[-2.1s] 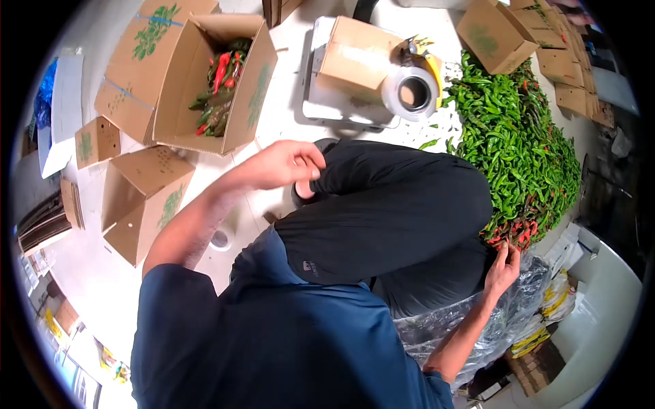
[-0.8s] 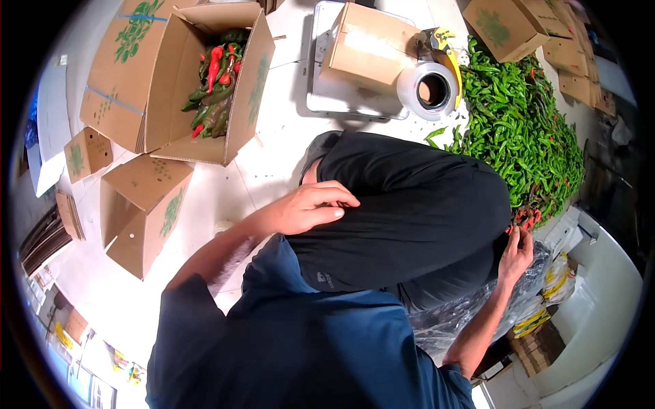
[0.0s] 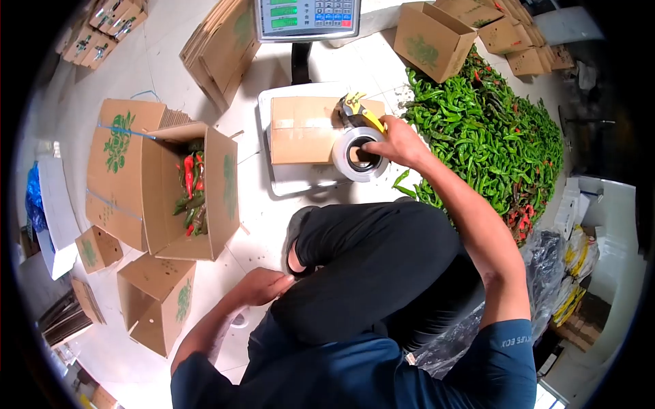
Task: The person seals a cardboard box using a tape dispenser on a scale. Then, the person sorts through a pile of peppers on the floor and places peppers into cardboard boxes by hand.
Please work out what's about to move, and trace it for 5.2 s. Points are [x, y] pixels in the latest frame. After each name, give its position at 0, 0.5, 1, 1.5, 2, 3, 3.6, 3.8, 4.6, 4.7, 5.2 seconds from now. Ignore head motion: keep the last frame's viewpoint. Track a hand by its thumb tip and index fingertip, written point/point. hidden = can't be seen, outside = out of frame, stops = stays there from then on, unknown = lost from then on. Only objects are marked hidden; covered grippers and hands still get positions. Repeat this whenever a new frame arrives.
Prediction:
small taped cardboard box: [312, 130] [326, 125] [325, 135] [330, 132] [330, 132] [330, 133] [332, 134] [331, 135] [325, 139] stops
yellow tape dispenser: [360, 143] [456, 140] [398, 127] [382, 123] [363, 124] [345, 124] [372, 128] [375, 128] [384, 130] [389, 130] [404, 136]
left hand: [291, 280]/[286, 286] [310, 143]/[302, 112] [337, 154]/[324, 112] [332, 160]/[329, 120] [328, 162]/[324, 120] [327, 161]/[319, 127] [330, 157]/[320, 119] [333, 158]/[321, 118] [372, 156]/[363, 111] [372, 157]/[368, 113] [372, 160]/[375, 120]
right hand: [370, 147]/[384, 128] [463, 147]/[461, 131] [418, 142]/[412, 112] [406, 138]/[393, 105] [399, 135]/[369, 101] [374, 133]/[339, 109] [395, 136]/[365, 117] [398, 136]/[367, 118] [405, 139]/[379, 118] [409, 139]/[384, 118] [419, 146]/[410, 116]

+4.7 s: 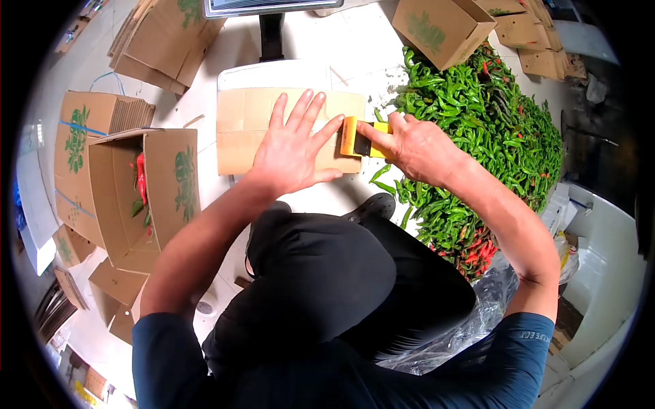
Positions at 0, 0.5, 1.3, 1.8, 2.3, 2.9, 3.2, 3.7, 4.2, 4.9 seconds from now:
small taped cardboard box: [291, 132] [296, 131] [325, 134] [340, 141] [332, 146] [284, 122] [280, 128] [269, 113] [306, 119] [295, 122]
yellow tape dispenser: [365, 139] [387, 143] [367, 139] [382, 135] [379, 135] [425, 110] [376, 116] [371, 135] [382, 153] [369, 172]
left hand: [340, 173]/[339, 115] [339, 176]/[348, 126] [346, 175]/[364, 128] [347, 174]/[366, 129] [353, 174]/[364, 132] [205, 118]/[224, 113] [217, 116]/[226, 113] [210, 99]/[227, 100] [282, 96]/[261, 56] [268, 83]/[255, 61]
right hand: [391, 152]/[361, 123] [404, 156]/[398, 119] [375, 151]/[375, 128] [366, 153]/[361, 139] [361, 147]/[359, 134] [428, 115]/[422, 103] [373, 119]/[357, 108] [375, 148]/[367, 127] [380, 162]/[377, 149] [373, 176]/[373, 143]

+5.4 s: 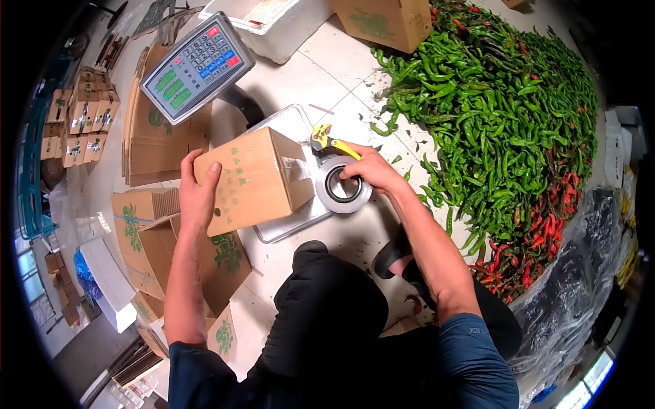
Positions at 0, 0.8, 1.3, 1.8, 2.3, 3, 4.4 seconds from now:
small taped cardboard box: [252, 181] [249, 183] [240, 185] [240, 188] [241, 189] [235, 201] [249, 187]
yellow tape dispenser: [340, 176] [330, 160] [325, 218] [313, 164] [316, 230] [332, 202] [331, 245]
left hand: [216, 165]/[203, 152] [219, 168]/[202, 155] [214, 171]/[198, 160] [219, 186]/[205, 179] [221, 184]/[212, 176] [224, 221]/[222, 206] [213, 187]/[227, 186]
right hand: [345, 175]/[331, 144] [334, 158]/[308, 143] [331, 237]/[324, 198] [319, 164]/[307, 136] [322, 253]/[314, 217] [337, 201]/[320, 161] [333, 245]/[313, 212]

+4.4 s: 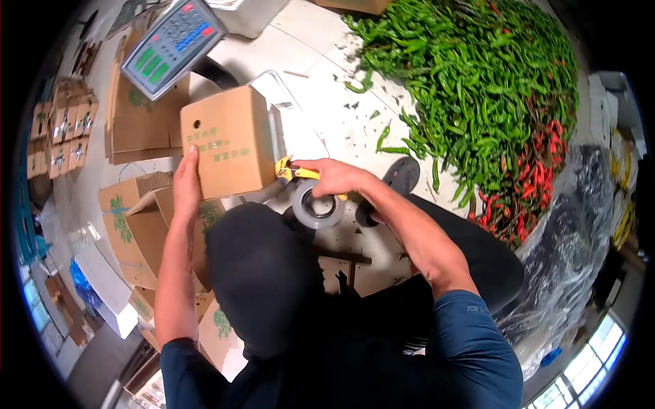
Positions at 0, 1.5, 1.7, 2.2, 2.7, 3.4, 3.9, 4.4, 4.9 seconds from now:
small taped cardboard box: [227, 143] [232, 134] [238, 131] [247, 131] [242, 168] [152, 267] [126, 332] [99, 236] [99, 236]
yellow tape dispenser: [314, 194] [301, 192] [337, 180] hidden hidden hidden hidden hidden hidden
left hand: [193, 145]/[206, 147] [201, 157]/[209, 157] [208, 154]/[208, 155] [177, 157]/[179, 152] [170, 210]/[176, 195] [143, 321]/[129, 299] [148, 345]/[138, 328] [135, 296]/[140, 292] [157, 255]/[149, 249]
right hand: [317, 193]/[293, 164] [320, 204]/[302, 192] [342, 201]/[330, 180] [324, 151]/[332, 142] [248, 140]/[261, 146] [116, 356]/[81, 341] [175, 296]/[167, 264] [198, 305]/[181, 279] [273, 191]/[274, 153]

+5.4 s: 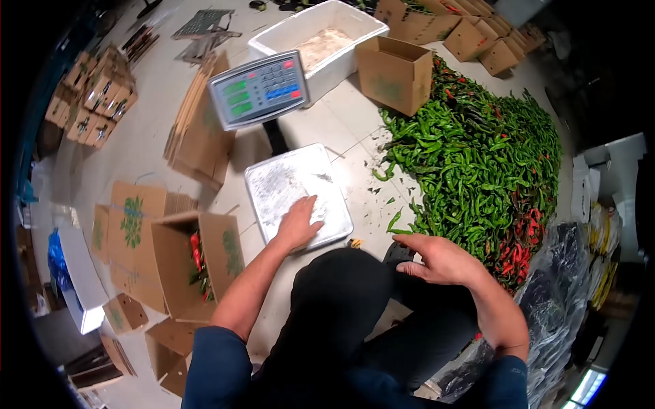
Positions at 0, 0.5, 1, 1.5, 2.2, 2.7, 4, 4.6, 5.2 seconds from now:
empty open cardboard box: [394, 75] [393, 73] [414, 79] [379, 161] [371, 127] [359, 129] [362, 136] [369, 137] [368, 134]
bunch of green-brown peppers: hidden hidden hidden hidden hidden hidden [428, 186] [434, 169] [437, 168]
left hand: [321, 225]/[313, 197] [308, 256]/[303, 237] [314, 222]/[310, 212] [365, 182]/[343, 173] [381, 123]/[382, 116] [357, 122]/[360, 115] [354, 125]/[356, 119] [359, 126]/[361, 119] [352, 125]/[354, 118]
right hand: [403, 269]/[399, 235] [415, 67]/[412, 44] [435, 106]/[443, 109] [400, 198]/[400, 198] [401, 204]/[403, 186] [384, 183]/[383, 179] [430, 186]/[426, 181] [428, 173]/[434, 170] [431, 172]/[437, 166]

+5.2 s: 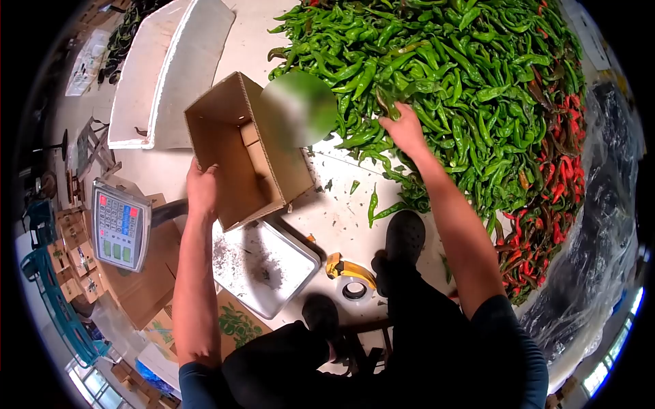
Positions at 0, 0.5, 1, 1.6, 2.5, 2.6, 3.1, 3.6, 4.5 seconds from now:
bunch of green-brown peppers: [390, 106] [409, 138] [410, 211] [395, 207] [390, 224] [389, 223] [390, 224] [397, 214] [456, 183]
few dark green peppers: hidden hidden hidden [328, 132] [309, 108] [310, 107] [299, 88] [304, 88] [442, 187]
left hand: [213, 166]/[214, 151] [201, 159]/[173, 143] [332, 109]/[330, 107] [326, 143]/[316, 132] [306, 115]/[306, 109] [311, 114]/[311, 106] [303, 95]/[301, 91] [304, 92]/[302, 90] [435, 226]/[446, 197]
right hand: [383, 119]/[388, 101] [393, 145]/[398, 139] [401, 218]/[397, 205] [389, 218]/[382, 206] [384, 240]/[379, 226] [383, 241]/[378, 226] [386, 242]/[381, 229] [389, 228]/[385, 216] [444, 183]/[438, 167]

